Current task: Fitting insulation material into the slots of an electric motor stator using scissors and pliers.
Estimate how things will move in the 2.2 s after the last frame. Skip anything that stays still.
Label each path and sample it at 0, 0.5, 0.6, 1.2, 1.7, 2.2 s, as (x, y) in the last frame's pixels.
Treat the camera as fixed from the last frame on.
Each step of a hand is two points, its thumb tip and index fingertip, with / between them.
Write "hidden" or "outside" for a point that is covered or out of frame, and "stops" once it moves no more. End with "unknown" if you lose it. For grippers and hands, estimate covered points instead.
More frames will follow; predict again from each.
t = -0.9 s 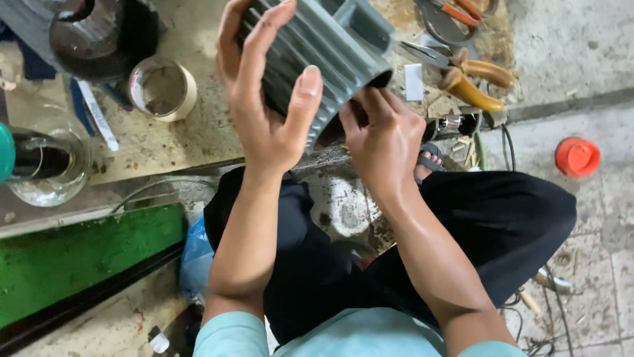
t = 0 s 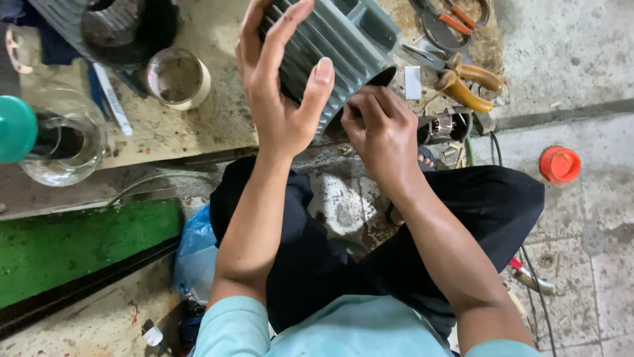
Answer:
gray finned motor stator housing: (327, 53) (334, 57) (334, 57) (350, 67) (337, 68) (349, 87)
left hand: (331, 63)/(309, 10) (337, 67)/(315, 13) (335, 66)/(316, 12) (337, 69)/(328, 16) (350, 115)/(264, 44) (330, 124)/(283, 28)
right hand: (350, 108)/(354, 99) (355, 99)/(356, 94) (355, 100)/(358, 88) (356, 116)/(356, 96) (433, 88)/(435, 66) (413, 104)/(410, 92)

